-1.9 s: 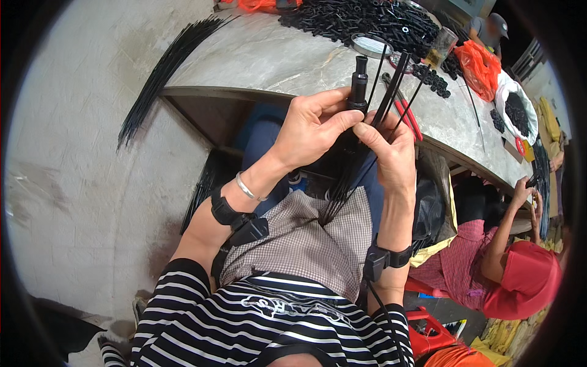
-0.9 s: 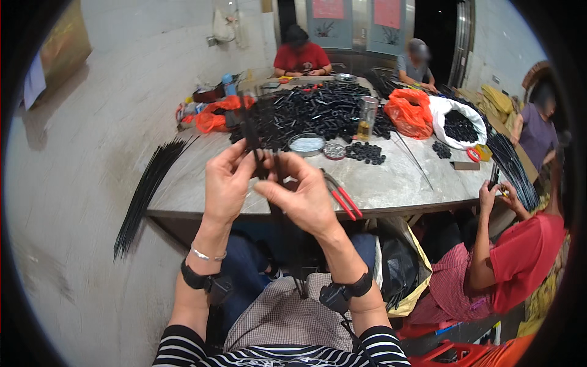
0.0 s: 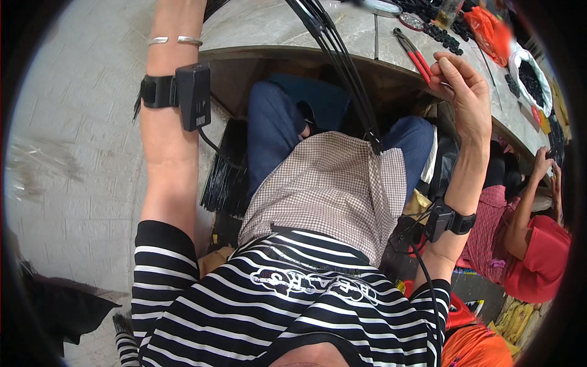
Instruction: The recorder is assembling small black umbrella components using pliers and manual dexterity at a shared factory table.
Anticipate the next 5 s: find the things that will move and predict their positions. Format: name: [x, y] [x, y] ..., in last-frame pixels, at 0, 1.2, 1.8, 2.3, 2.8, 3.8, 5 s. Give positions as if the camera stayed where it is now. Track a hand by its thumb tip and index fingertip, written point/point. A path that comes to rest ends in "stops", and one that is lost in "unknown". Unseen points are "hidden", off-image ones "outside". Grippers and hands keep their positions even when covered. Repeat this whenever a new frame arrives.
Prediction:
black umbrella rib assembly with plastic runner: [335, 50] [346, 69] [343, 56] [343, 57] [328, 61] [324, 54] outside
left hand: outside [347, 69]/[357, 48] [348, 52]/[353, 37] [342, 44]/[356, 38] [322, 34]/[350, 41] [319, 34]/[351, 44] outside
right hand: [445, 60]/[434, 56] [388, 86]/[392, 72] [356, 62]/[362, 53] [353, 51]/[367, 53] [333, 58]/[344, 55] [334, 59]/[341, 57] [417, 68]/[433, 60]

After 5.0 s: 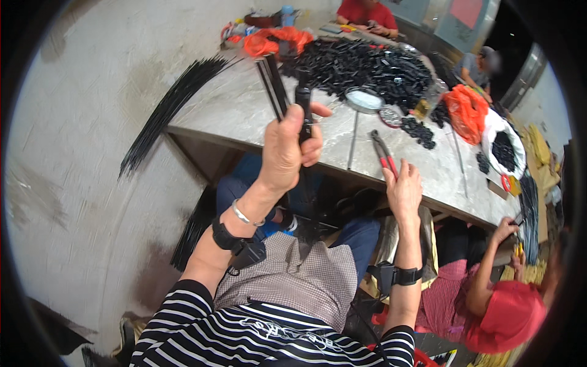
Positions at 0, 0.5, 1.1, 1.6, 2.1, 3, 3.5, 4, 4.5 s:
black umbrella rib assembly with plastic runner: [295, 128] [297, 134] [295, 149] [291, 153] [290, 154] [302, 163] [305, 163] [306, 164] [304, 182]
red-handled pliers: [386, 160] [388, 160] [323, 193] [313, 209] [311, 211] [398, 159] stops
left hand: [289, 100]/[326, 114] [288, 121]/[317, 129] [289, 141]/[316, 145] [285, 143]/[309, 152] [279, 141]/[310, 152] [302, 144]/[311, 166] [295, 149]/[317, 171] [298, 155]/[318, 172] [302, 181]/[312, 184]
right hand: [388, 171]/[404, 161] [390, 178]/[383, 173] [336, 209]/[321, 211] [310, 229]/[307, 225] [304, 229]/[307, 225] [403, 168]/[410, 155] [319, 175]/[326, 155] [313, 174]/[320, 160] [318, 188]/[320, 178]

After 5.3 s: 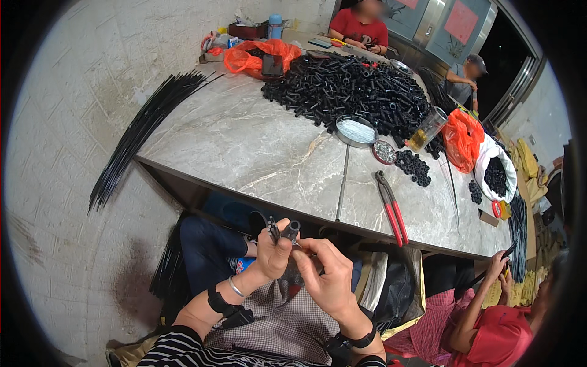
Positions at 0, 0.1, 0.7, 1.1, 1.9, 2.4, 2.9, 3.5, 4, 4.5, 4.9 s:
black umbrella rib assembly with plastic runner: [287, 243] [288, 243] [290, 247] [291, 244] [284, 243] [273, 231] [276, 246] [290, 252] [299, 255] [311, 252] [307, 233]
red-handled pliers: [391, 206] [391, 206] [391, 206] [391, 206] [391, 206] [404, 197] [329, 275] [339, 276] [344, 286] [351, 291] [336, 288]
left hand: [284, 245]/[293, 242] [288, 244]/[297, 240] [295, 249]/[300, 242] [298, 245]/[300, 239] [281, 242]/[293, 241] [276, 222]/[295, 227] [273, 235]/[298, 243] [294, 245]/[308, 251] [304, 249]/[316, 255] [313, 254]/[327, 255] [308, 226]/[325, 236]
right hand: [300, 253]/[303, 242] [302, 251]/[304, 243] [307, 251]/[305, 252] [302, 251]/[305, 248] [318, 253]/[321, 244] [397, 193]/[400, 198] [331, 290]/[329, 272] [340, 289]/[344, 272] [349, 301]/[359, 277] [342, 304]/[356, 300] [331, 318]/[328, 298]

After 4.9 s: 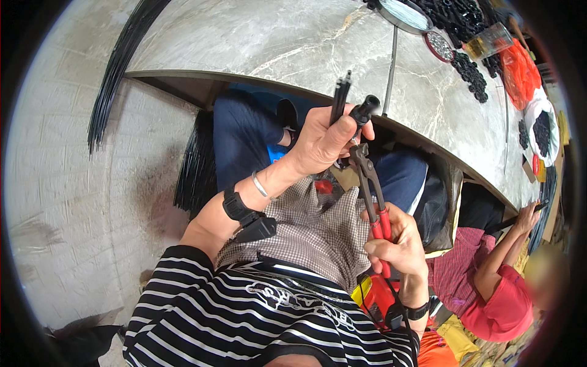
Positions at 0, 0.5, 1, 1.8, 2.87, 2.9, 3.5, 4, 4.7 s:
black umbrella rib assembly with plastic runner: [347, 130] [345, 115] [338, 139] [290, 127] [310, 115] [310, 115] [323, 128] [322, 106] [314, 67]
red-handled pliers: [374, 206] [378, 184] [369, 206] [347, 202] [355, 187] [355, 187] [362, 197] [419, 139] [436, 110]
left hand: [350, 121]/[369, 136] [349, 108]/[365, 124] [340, 145]/[362, 145] [270, 116]/[330, 135] [299, 97]/[340, 134] [299, 96]/[340, 134] [320, 116]/[345, 142] [317, 81]/[338, 115] [296, 50]/[338, 82]
right hand: [365, 247]/[364, 218] [372, 203]/[391, 195] [362, 239]/[369, 223] [344, 241]/[344, 206] [359, 222]/[359, 184] [357, 222]/[359, 183] [364, 220]/[362, 211] [420, 167]/[427, 144] [445, 54]/[447, 50]

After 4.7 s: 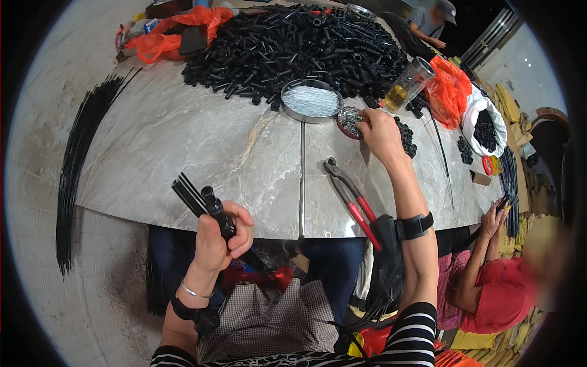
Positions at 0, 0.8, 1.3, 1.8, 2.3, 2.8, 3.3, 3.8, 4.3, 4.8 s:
black umbrella rib assembly with plastic runner: [220, 223] [223, 224] [216, 240] [207, 282] [215, 287] [240, 272] [238, 280] [256, 286] [255, 290] [256, 294]
small metal cap: hidden [376, 128] [364, 212] [318, 253] [313, 250] [295, 284] [264, 275] [272, 282] [272, 289] [273, 291]
left hand: [198, 218]/[248, 224] [202, 219]/[248, 225] [199, 227]/[238, 236] [176, 271]/[220, 272] [186, 277]/[227, 277] [228, 263]/[265, 265] [233, 276]/[268, 251] [254, 285]/[283, 252] [253, 291]/[285, 256] [254, 296]/[286, 261]
right hand: [361, 124]/[362, 118] [382, 128]/[378, 124] [376, 209]/[373, 203] [324, 253]/[326, 247] [324, 251]/[318, 241] [299, 286]/[295, 278] [274, 277]/[273, 265] [281, 287]/[283, 273] [283, 293]/[286, 281] [284, 295]/[286, 284]

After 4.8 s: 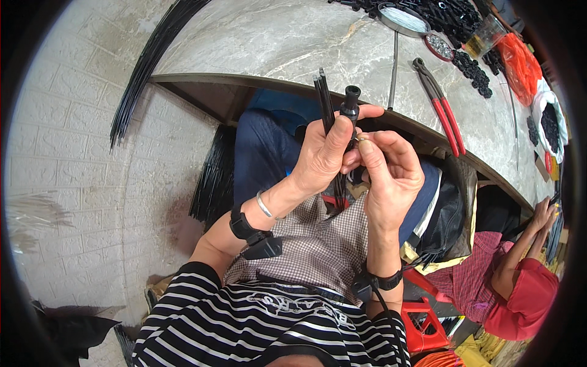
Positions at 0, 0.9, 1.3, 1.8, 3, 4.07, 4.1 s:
black umbrella rib assembly with plastic runner: [340, 133] [336, 135] [333, 149] [332, 151] [319, 176] [343, 108] [341, 108]
small metal cap: [358, 139] [355, 138] [353, 152] [355, 149] [340, 172] hidden hidden
left hand: [345, 116]/[376, 114] [339, 114]/[376, 116] [337, 130]/[376, 129] [337, 136]/[372, 131] [316, 167]/[366, 147] [340, 89]/[365, 104] [340, 90]/[361, 105]
right hand: [368, 147]/[374, 133] [363, 148]/[370, 139] [360, 163]/[368, 154] [360, 164]/[363, 154] [347, 178]/[346, 173] [363, 127]/[372, 114] [367, 131]/[376, 115]

